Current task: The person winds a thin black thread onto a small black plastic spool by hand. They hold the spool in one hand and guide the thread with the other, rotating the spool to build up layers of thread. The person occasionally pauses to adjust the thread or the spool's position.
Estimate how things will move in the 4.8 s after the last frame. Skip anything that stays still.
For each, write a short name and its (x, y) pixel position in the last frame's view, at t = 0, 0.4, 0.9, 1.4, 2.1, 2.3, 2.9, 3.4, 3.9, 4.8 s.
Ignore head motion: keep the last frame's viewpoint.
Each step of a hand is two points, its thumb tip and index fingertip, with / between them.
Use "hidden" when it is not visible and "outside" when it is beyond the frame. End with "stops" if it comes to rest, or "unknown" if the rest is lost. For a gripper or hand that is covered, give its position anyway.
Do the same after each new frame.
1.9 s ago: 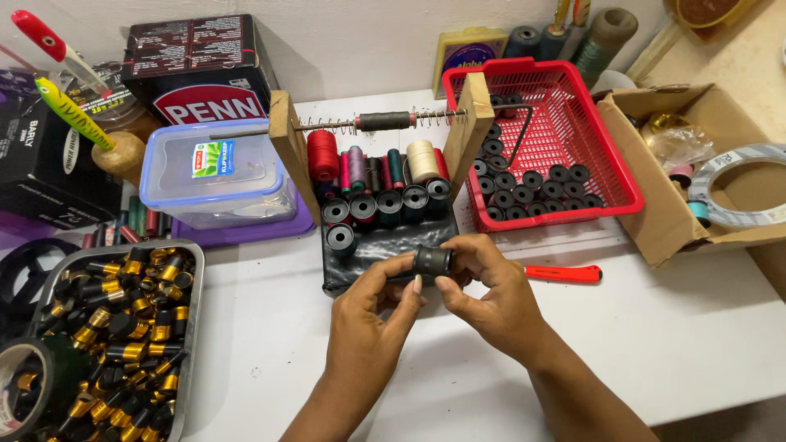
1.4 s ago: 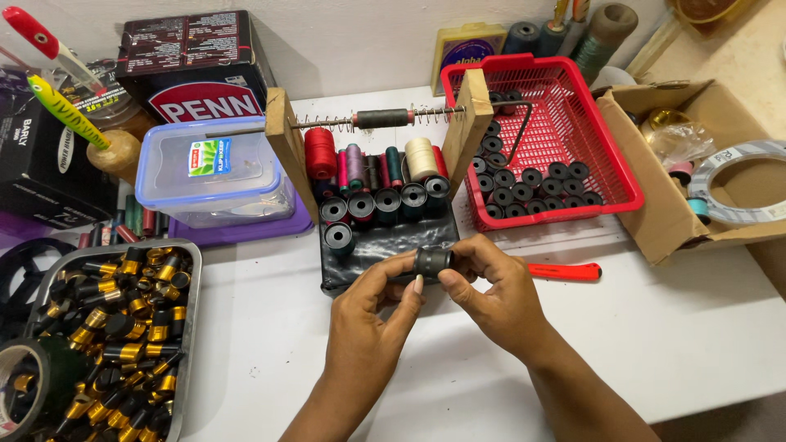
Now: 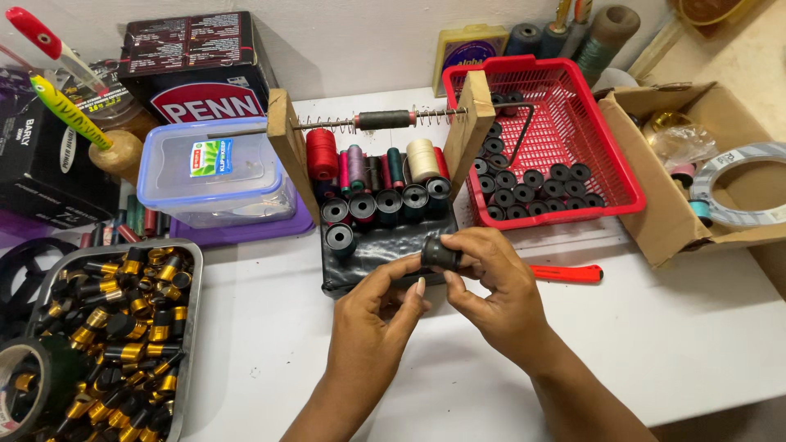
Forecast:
small black plastic spool with dark thread: (441, 254) (438, 258) (436, 255) (436, 255) (433, 270) (432, 270) (427, 272) (412, 260) (404, 257) (415, 244)
left hand: (422, 288)/(424, 262) (422, 288)/(426, 261) (417, 285)/(421, 261) (414, 283)/(421, 266) (422, 284)/(411, 249) (422, 287)/(417, 256) (420, 287)/(409, 249) (405, 276)/(397, 242) (397, 274)/(391, 241) (393, 270)/(395, 271)
right hand: (448, 275)/(445, 242) (440, 279)/(447, 245) (441, 277)/(447, 248) (442, 275)/(448, 247) (443, 286)/(447, 264) (446, 288)/(447, 264) (495, 255)/(486, 256) (465, 271)/(449, 249) (416, 299)/(403, 250) (416, 266)/(408, 237)

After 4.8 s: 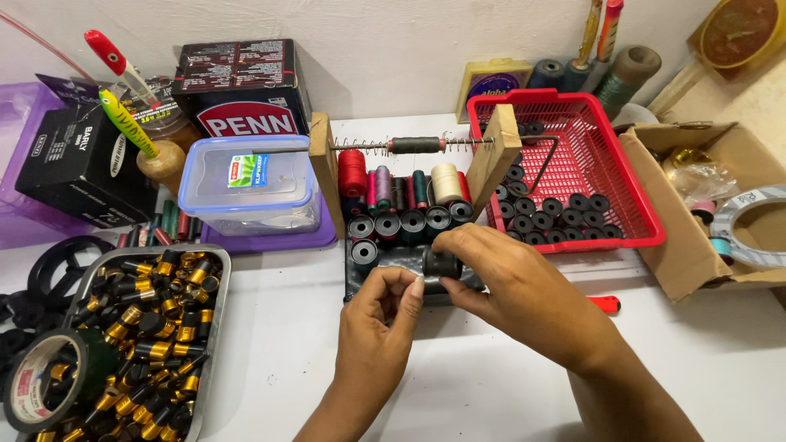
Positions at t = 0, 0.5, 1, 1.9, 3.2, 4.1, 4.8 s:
small black plastic spool with dark thread: (442, 263) (442, 268) (443, 266) (443, 259) (421, 270) stops
left hand: (419, 286)/(420, 288) (405, 281)/(410, 292) (408, 283)/(414, 293) (415, 284)/(418, 297) (405, 281)/(412, 264) (404, 281)/(407, 262) (406, 284)/(405, 257)
right hand: (442, 284)/(436, 256) (441, 290)/(432, 258) (444, 285)/(432, 265) (443, 284)/(439, 243) (420, 291)/(404, 260) stops

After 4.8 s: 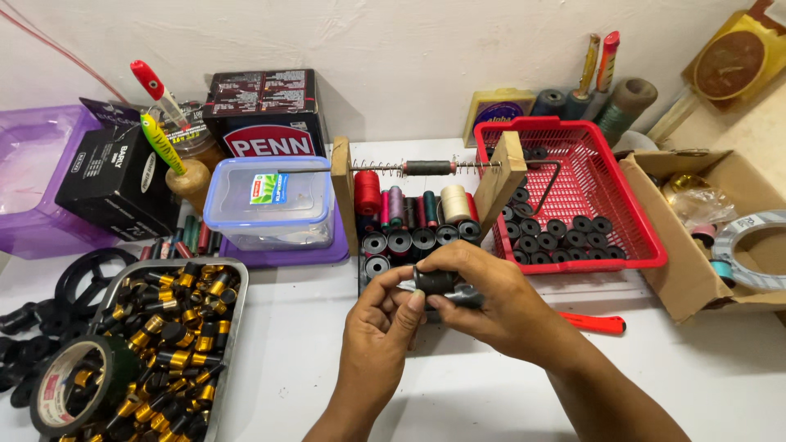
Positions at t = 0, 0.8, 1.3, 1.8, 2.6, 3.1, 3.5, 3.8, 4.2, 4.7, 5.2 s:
small black plastic spool with dark thread: (434, 279) (426, 276) (420, 276) (422, 266) (421, 276) (421, 269) (417, 272) (418, 273) (417, 274) (440, 255) (442, 256)
left hand: (419, 298)/(418, 273) (412, 292)/(413, 272) (404, 285)/(409, 279) (397, 284)/(409, 256) (408, 286)/(412, 279) (391, 279)/(409, 267) (402, 282)/(406, 275) (405, 284)/(409, 279) (402, 282)/(408, 278) (423, 298)/(431, 306) (428, 300)/(423, 275)
right hand: (430, 299)/(422, 272) (428, 295)/(415, 264) (425, 305)/(413, 259) (434, 284)/(423, 252) (419, 291)/(412, 269) (432, 281)/(417, 256) (429, 285)/(413, 255) (416, 291)/(409, 263) (428, 293)/(412, 255) (450, 256)/(445, 252) (455, 250)/(450, 254)

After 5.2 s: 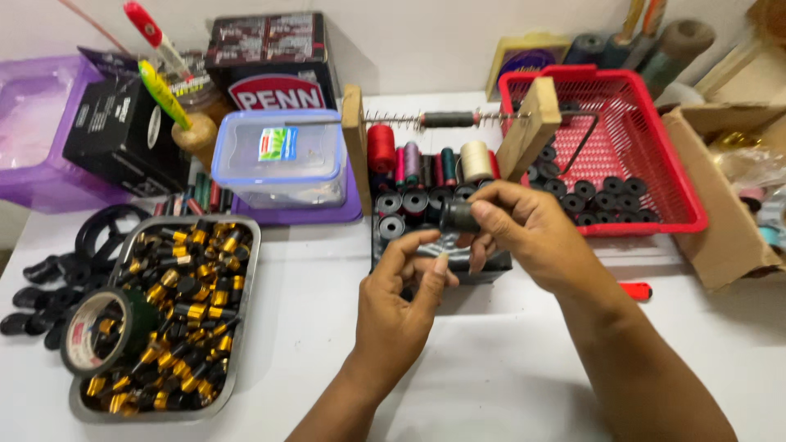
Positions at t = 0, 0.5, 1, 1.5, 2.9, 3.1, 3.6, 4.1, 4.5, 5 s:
small black plastic spool with dark thread: (459, 217) (456, 210) (459, 211) (462, 209) (473, 270) (480, 236) (498, 205) (501, 204) (497, 230) (485, 326)
left hand: (443, 264)/(438, 237) (450, 269)/(438, 221) (454, 271)/(440, 221) (439, 262)/(435, 231) (388, 259)/(387, 242) (410, 274)/(409, 265) (434, 277)/(436, 277) (441, 268)/(442, 267) (449, 272)/(453, 261) (439, 253)/(438, 234)
right hand: (474, 211)/(468, 216) (468, 215)/(452, 188) (457, 226)/(451, 196) (468, 220)/(461, 191) (483, 293)/(475, 262) (486, 264)/(488, 234) (498, 235)/(512, 202) (511, 228)/(524, 202) (517, 241)/(521, 221) (503, 342)/(498, 311)

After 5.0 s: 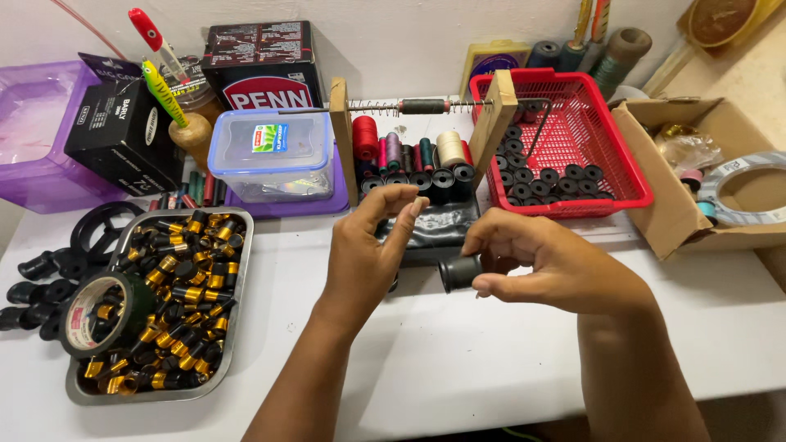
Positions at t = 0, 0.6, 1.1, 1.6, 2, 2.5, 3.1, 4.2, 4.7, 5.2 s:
small black plastic spool with dark thread: (461, 273) (470, 212) (472, 203) (471, 212) (466, 216) (465, 219) (461, 258) (483, 214) (472, 227) (450, 297)
left hand: (418, 209)/(417, 195) (429, 237)/(432, 233) (434, 243)/(436, 244) (440, 243)/(440, 242) (437, 244)/(438, 247) (435, 245)/(436, 250) (432, 247)/(436, 226) (423, 249)/(425, 251) (431, 252)/(432, 247) (403, 235)/(407, 215)
right hand: (476, 284)/(472, 260) (473, 232)/(479, 202) (475, 224)/(480, 199) (477, 225)/(484, 208) (472, 223)/(479, 211) (475, 218)/(475, 213) (482, 249)/(467, 245) (479, 229)/(493, 207) (489, 228)/(486, 220) (461, 302)/(457, 291)

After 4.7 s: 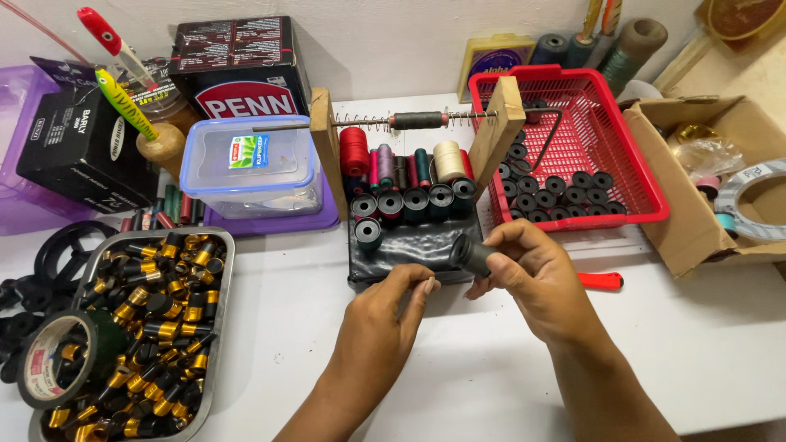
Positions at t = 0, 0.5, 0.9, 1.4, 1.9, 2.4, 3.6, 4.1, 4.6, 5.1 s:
small black plastic spool with dark thread: (473, 255) (450, 339) (471, 252) (483, 244) (474, 257) (473, 262) (462, 254) (466, 253) (456, 268) (446, 274)
left hand: (427, 288)/(429, 281) (396, 273)/(400, 248) (406, 287)/(408, 290) (415, 287)/(415, 288) (423, 284)/(425, 282) (419, 281)/(426, 263) (408, 287)/(410, 285) (417, 286)/(420, 284) (439, 294)/(431, 262) (442, 292)/(436, 256)
right hand: (492, 258)/(489, 247) (462, 345)/(457, 331) (468, 273)/(484, 246) (480, 268)/(498, 238) (497, 261)/(490, 250) (497, 257)/(488, 260) (460, 277)/(478, 253) (468, 278)/(484, 248) (478, 256)/(472, 262) (476, 267)/(460, 257)

